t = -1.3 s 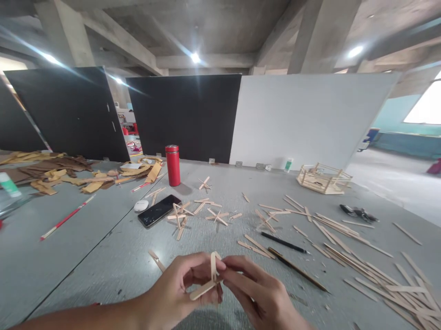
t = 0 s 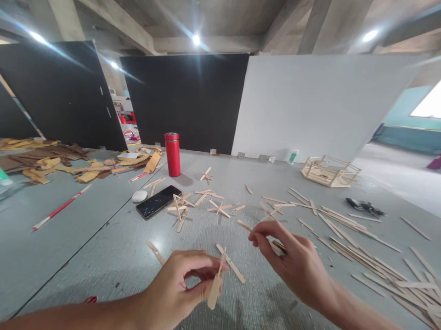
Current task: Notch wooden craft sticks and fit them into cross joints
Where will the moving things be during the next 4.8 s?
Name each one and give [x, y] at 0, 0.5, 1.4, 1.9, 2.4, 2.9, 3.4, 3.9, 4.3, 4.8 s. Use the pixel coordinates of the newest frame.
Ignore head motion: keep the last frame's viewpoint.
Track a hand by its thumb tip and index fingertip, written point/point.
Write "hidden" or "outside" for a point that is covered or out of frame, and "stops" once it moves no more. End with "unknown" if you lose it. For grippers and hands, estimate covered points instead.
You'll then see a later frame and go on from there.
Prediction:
wooden craft stick cross: [217, 280] [219, 301] [215, 287] [220, 293] [222, 290] [221, 286] [220, 273] [219, 273] [214, 265] [218, 273]
notched wooden craft stick: [254, 232] [235, 271] [223, 282] [222, 294] [227, 288] [235, 277] [238, 245] [234, 250] [231, 247] [223, 261]
left hand: [228, 280]/[229, 278] [226, 302]/[235, 315] [219, 296]/[223, 320] [225, 304]/[227, 327] [221, 296]/[230, 296] [221, 291]/[218, 302] [221, 279]/[218, 281] [220, 279]/[218, 283] [216, 259]/[226, 260] [222, 271]/[227, 273]
right hand: [255, 234]/[252, 235] [243, 264]/[242, 270] [230, 277]/[229, 282] [228, 281]/[229, 289] [229, 282]/[229, 287] [242, 273]/[245, 286] [250, 246]/[250, 253] [240, 257]/[244, 267] [234, 262]/[241, 270] [226, 280]/[233, 295]

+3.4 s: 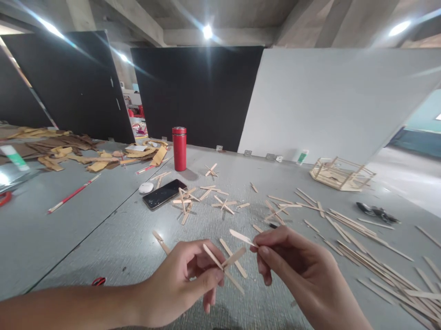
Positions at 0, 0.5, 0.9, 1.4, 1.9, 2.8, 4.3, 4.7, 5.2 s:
wooden craft stick cross: [225, 267] [224, 267] [220, 258] [223, 266] [218, 263] [227, 287] [226, 271] [222, 268] [223, 277]
notched wooden craft stick: [247, 240] [243, 245] [239, 242] [229, 255] [256, 225] [232, 261] [228, 265] [241, 245] [241, 242]
left hand: [226, 273]/[222, 275] [225, 272]/[223, 276] [222, 252]/[231, 255] [227, 265]/[232, 268] [222, 258]/[228, 258] [238, 297]/[244, 289] [233, 281]/[222, 277] [228, 267]/[221, 268] [231, 278]/[237, 272]
right hand: [257, 243]/[256, 250] [246, 253]/[249, 263] [239, 257]/[246, 266] [230, 274]/[237, 289] [256, 239]/[259, 244] [245, 258]/[240, 263] [248, 278]/[244, 288] [252, 247]/[250, 255] [252, 242]/[249, 249]

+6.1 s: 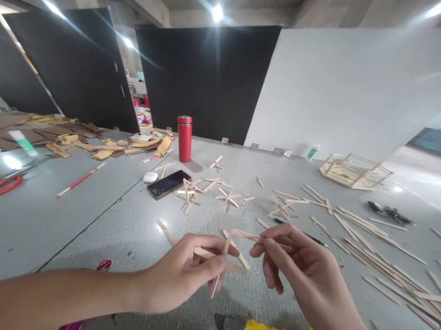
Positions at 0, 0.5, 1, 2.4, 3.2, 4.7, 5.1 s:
wooden craft stick cross: [222, 262] [227, 265] [229, 266] [230, 252] [233, 264] [241, 283] [244, 296]
notched wooden craft stick: [252, 237] [254, 239] [251, 241] [230, 244] [232, 256] [240, 241] [243, 253]
left hand: [232, 256]/[238, 257] [244, 293]/[237, 265] [244, 293]/[241, 269] [238, 273]/[235, 253] [239, 276]/[239, 267] [240, 276]/[245, 297] [243, 283]/[250, 311]
right hand: [263, 233]/[262, 246] [262, 233]/[262, 243] [258, 239]/[256, 246] [234, 262]/[238, 295] [234, 292]/[233, 317] [249, 247]/[242, 256] [261, 259]/[241, 246]

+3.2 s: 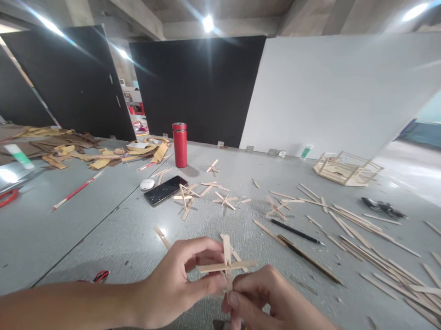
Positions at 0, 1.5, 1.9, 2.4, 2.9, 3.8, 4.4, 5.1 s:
wooden craft stick cross: [227, 267] [235, 285] [237, 297] [237, 302] [234, 305] [236, 305] [236, 313] [226, 263]
notched wooden craft stick: [227, 258] [234, 243] [237, 254] [240, 261] [241, 270] [237, 275] [234, 267] [231, 259]
left hand: [233, 278]/[233, 269] [233, 277]/[239, 299] [235, 285]/[244, 312] [236, 288]/[246, 312] [235, 291]/[242, 320] [234, 286]/[246, 314] outside [227, 253]/[217, 262]
right hand: [230, 295]/[230, 321] [242, 248]/[236, 257] [255, 259]/[234, 248] [263, 265]/[245, 252] [262, 268]/[242, 259] [246, 278]/[235, 273] unknown

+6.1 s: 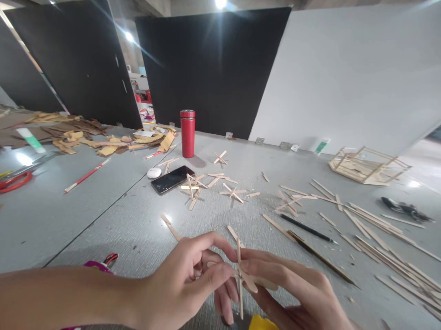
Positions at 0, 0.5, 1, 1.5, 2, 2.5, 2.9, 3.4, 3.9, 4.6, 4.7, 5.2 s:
wooden craft stick cross: [239, 273] [242, 264] [241, 260] [240, 264] [239, 265] [238, 268] [236, 267] [244, 264] [241, 269] [237, 266] [234, 273] [233, 272]
notched wooden craft stick: [245, 278] [244, 264] [242, 261] [242, 262] [244, 263] [237, 266] [234, 268] [244, 266] [239, 266] [233, 262] [233, 271] [236, 273]
left hand: [237, 262]/[236, 262] [231, 265]/[230, 237] [230, 267]/[244, 254] [239, 266]/[242, 250] [239, 264]/[243, 259] [239, 261]/[234, 288] [237, 264]/[232, 285] [236, 261]/[239, 271] [240, 262]/[233, 271] [239, 258]/[229, 273] [240, 266]/[226, 280] [235, 260]/[226, 280]
right hand: [255, 283]/[237, 271] [254, 265]/[243, 269] [247, 263]/[240, 271] [241, 259]/[245, 296] [239, 259]/[249, 295] [238, 275]/[233, 281] [239, 276]/[233, 288] [244, 276]/[244, 291] [242, 277]/[238, 296] [251, 252]/[247, 254] [262, 263]/[249, 242] [240, 289]/[223, 259]

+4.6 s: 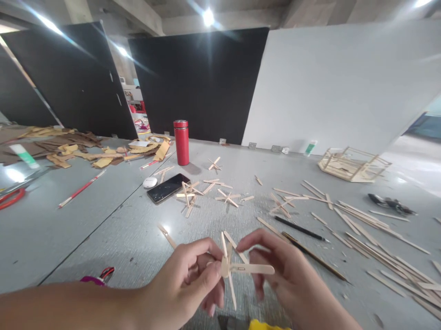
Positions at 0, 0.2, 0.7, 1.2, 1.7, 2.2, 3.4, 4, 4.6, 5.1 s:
wooden craft stick cross: [229, 269] [227, 276] [226, 275] [226, 277] [231, 289] [229, 279] [232, 278] [231, 272] [232, 268] [230, 276]
notched wooden craft stick: [226, 265] [227, 275] [229, 276] [227, 280] [233, 292] [233, 284] [234, 286] [236, 276] [238, 270] [234, 282]
left hand: [231, 261]/[223, 277] [232, 269]/[221, 284] [227, 263]/[221, 284] [227, 266]/[220, 286] [218, 287]/[222, 296] [222, 281]/[219, 290] [239, 303]/[230, 284] [239, 290]/[235, 287] [235, 273]/[230, 284] [241, 301]/[234, 262]
right hand: [243, 255]/[241, 257] [253, 264]/[240, 244] [234, 291]/[216, 263] [241, 292]/[215, 267] unknown

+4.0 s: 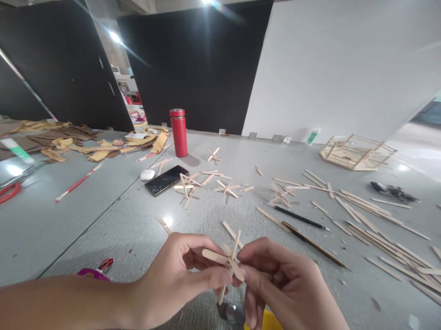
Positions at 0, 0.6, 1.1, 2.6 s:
notched wooden craft stick: [235, 267] [237, 261] [233, 273] [236, 257]
left hand: [238, 280]/[235, 277] [234, 264]/[229, 274] [240, 291]/[233, 252] [233, 264]/[242, 258]
right hand: [234, 263]/[238, 273] [234, 256]/[240, 263] [231, 264]/[237, 271] [236, 266]/[232, 268]

